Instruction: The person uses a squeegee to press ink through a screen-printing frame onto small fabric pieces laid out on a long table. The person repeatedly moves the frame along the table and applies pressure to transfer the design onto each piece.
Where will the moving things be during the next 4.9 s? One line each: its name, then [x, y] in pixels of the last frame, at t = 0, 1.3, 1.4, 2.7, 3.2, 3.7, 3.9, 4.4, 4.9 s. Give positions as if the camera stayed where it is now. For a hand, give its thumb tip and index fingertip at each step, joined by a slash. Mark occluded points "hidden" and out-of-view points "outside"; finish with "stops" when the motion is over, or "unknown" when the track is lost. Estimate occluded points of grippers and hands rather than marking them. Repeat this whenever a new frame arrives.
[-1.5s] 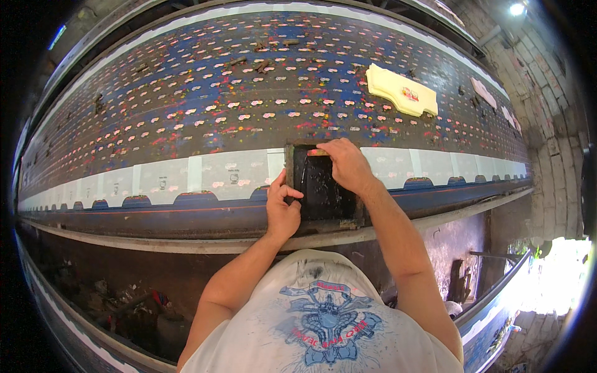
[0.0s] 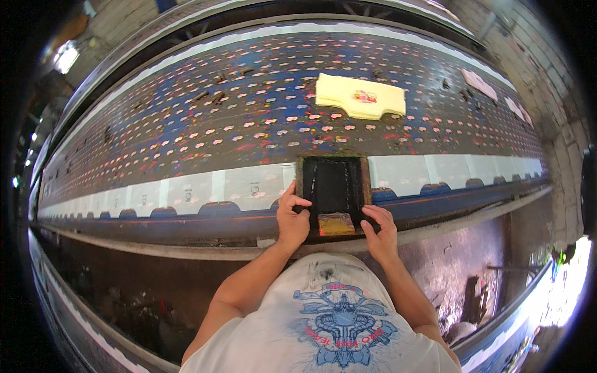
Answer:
wooden screen-printing frame: [334, 197] [340, 199] [339, 198] [405, 189] [397, 189] [402, 190] [404, 189] [403, 189] [415, 186]
small yellow squeegee: [336, 224] [338, 170] [338, 178] [406, 216] [408, 215] [407, 190] [405, 159] [410, 208] [423, 210]
left hand: [304, 211]/[306, 205] [312, 213]/[314, 210] [312, 214]/[314, 211] [374, 206]/[379, 200] [373, 206]/[375, 199] [376, 205]/[381, 201] [379, 206]/[384, 200] [380, 207]/[385, 202] [394, 205]/[400, 201]
right hand: [361, 224]/[363, 210] [348, 176]/[335, 165] [349, 184]/[334, 173] [431, 215]/[431, 203] [415, 227]/[409, 214] [417, 191]/[407, 183] [414, 164]/[405, 155] [419, 214]/[408, 202] [431, 219]/[428, 207]

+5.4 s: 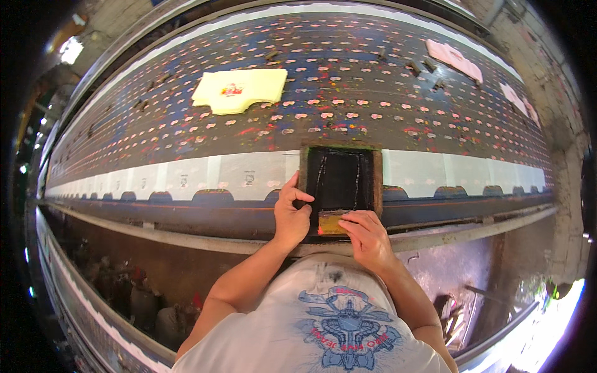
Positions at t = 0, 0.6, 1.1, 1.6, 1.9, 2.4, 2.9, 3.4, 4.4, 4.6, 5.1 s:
wooden screen-printing frame: [340, 189] [343, 187] [346, 189] [345, 191] [343, 191] [388, 188] [413, 187] [415, 186] [417, 190] [421, 186] [462, 184]
small yellow squeegee: [334, 223] [336, 223] [342, 169] [339, 202] [337, 225] [387, 223] [422, 219] [420, 213] [420, 218] [428, 217] [470, 212]
left hand: [305, 207]/[308, 200] [311, 205]/[310, 199] [314, 205]/[315, 200] [315, 208]/[315, 187] [311, 210]/[315, 189] [353, 208]/[364, 194] [384, 205]/[391, 191] [385, 206]/[391, 196] [387, 208]/[394, 199] [393, 205]/[399, 196] [439, 201]/[447, 194]
right hand: [350, 232]/[341, 222] [347, 231]/[335, 218] [356, 173]/[343, 161] [354, 212]/[335, 196] [347, 240]/[337, 224] [412, 228]/[413, 215] [434, 235]/[436, 222] [431, 220]/[421, 209] [428, 227]/[420, 214] [434, 225]/[432, 214] [475, 219]/[474, 211]

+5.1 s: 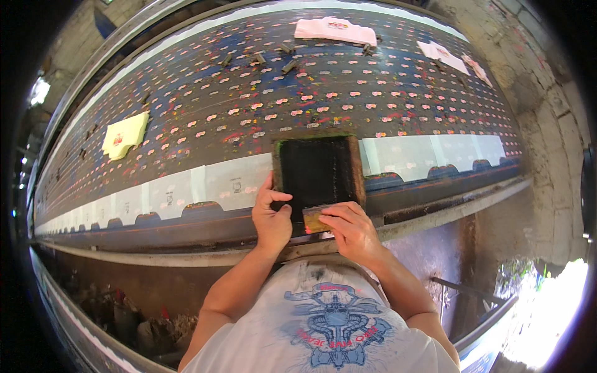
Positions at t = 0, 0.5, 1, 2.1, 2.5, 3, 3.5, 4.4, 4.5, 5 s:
wooden screen-printing frame: [318, 182] [331, 183] [335, 181] [335, 184] [367, 170] [406, 172] [407, 172] [410, 173] [410, 174] [424, 167]
small yellow squeegee: [319, 219] [332, 219] [336, 216] [337, 214] [374, 204] [418, 199] [418, 199] [413, 172] [416, 187] [437, 194]
left hand: [285, 207]/[287, 199] [299, 207]/[299, 199] [305, 204]/[305, 199] [303, 207]/[305, 200] [336, 198]/[339, 190] [379, 194]/[384, 186] [382, 193]/[385, 188] [385, 193]/[390, 188] [384, 194]/[389, 188] [402, 188]/[406, 181]
right hand: [334, 227]/[323, 218] [347, 226]/[336, 217] [349, 223]/[335, 212] [350, 221]/[334, 207] [384, 212]/[378, 201] [427, 208]/[422, 199] [427, 207]/[420, 197] [425, 179]/[412, 167] [427, 193]/[414, 181] [443, 201]/[440, 191]

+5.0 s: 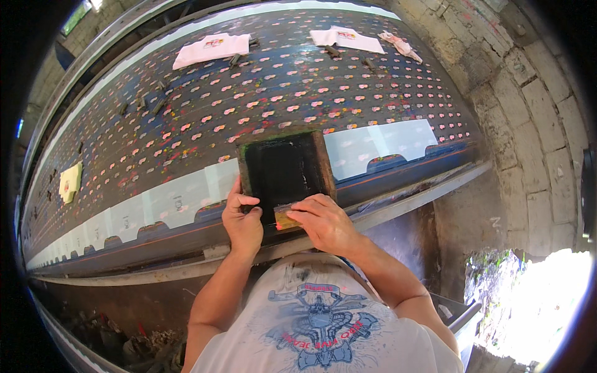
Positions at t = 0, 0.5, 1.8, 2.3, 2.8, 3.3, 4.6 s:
wooden screen-printing frame: [286, 182] [343, 171] [350, 172] [349, 168] [402, 154] [405, 154] [406, 154]
small yellow squeegee: [291, 216] [356, 199] [347, 154] [360, 197] [417, 179] [421, 176] [419, 175]
left hand: [259, 210]/[257, 203] [316, 195]/[317, 186] [324, 195]/[328, 188] [323, 193]/[328, 184] [381, 176]/[388, 167] [386, 176]/[390, 167] [388, 175]/[393, 167]
right hand: [305, 223]/[292, 213] [369, 207]/[358, 198] [361, 155]/[345, 147] [374, 205]/[362, 191] [426, 186]/[422, 176] [430, 184]/[424, 174] [426, 181]/[417, 169]

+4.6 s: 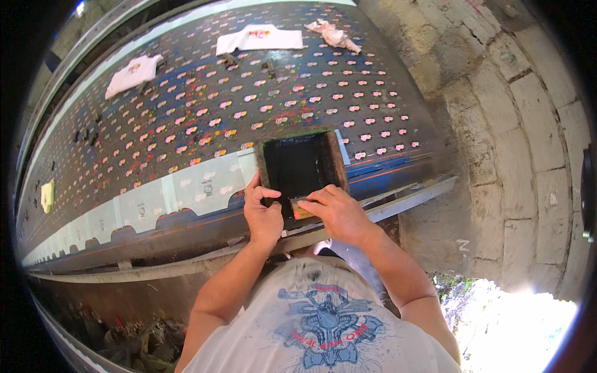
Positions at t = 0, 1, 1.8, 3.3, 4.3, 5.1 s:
wooden screen-printing frame: [302, 178] [408, 176] [409, 137] [408, 106] [355, 20] outside
small yellow squeegee: [307, 208] [406, 214] [430, 163] [424, 105] [374, 26] outside
left hand: [276, 204]/[276, 196] [377, 208]/[381, 197] [410, 176]/[412, 173] [434, 129]/[433, 128] [370, 30]/[369, 30] [341, 3]/outside
right hand: [319, 216]/[302, 202] [435, 210]/[433, 183] [439, 145]/[420, 124] [409, 84]/[388, 81] [368, 18]/[351, 14] outside

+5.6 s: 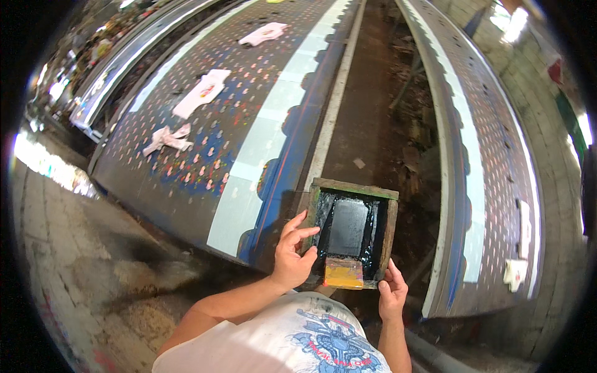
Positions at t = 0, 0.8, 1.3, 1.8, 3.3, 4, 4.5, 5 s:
wooden screen-printing frame: [349, 233] [258, 188] [254, 209] [252, 207] [252, 209] [270, 163] [277, 149] [277, 147]
small yellow squeegee: [343, 273] [288, 213] [283, 218] [280, 219] [274, 222] [294, 169] [298, 151] [289, 145]
left hand: [310, 247]/[315, 228] [252, 226]/[240, 215] [254, 241]/[250, 238] [256, 236]/[251, 234] [255, 240]/[231, 232] [271, 193]/[262, 183] [278, 178]/[271, 171] [279, 175]/[275, 171]
right hand: [377, 280]/[385, 258] [315, 186]/[305, 168] [297, 186]/[283, 179] [302, 211]/[280, 212] [289, 214]/[267, 222] [307, 160]/[291, 162] [310, 143]/[298, 143] [297, 132]/[283, 141]

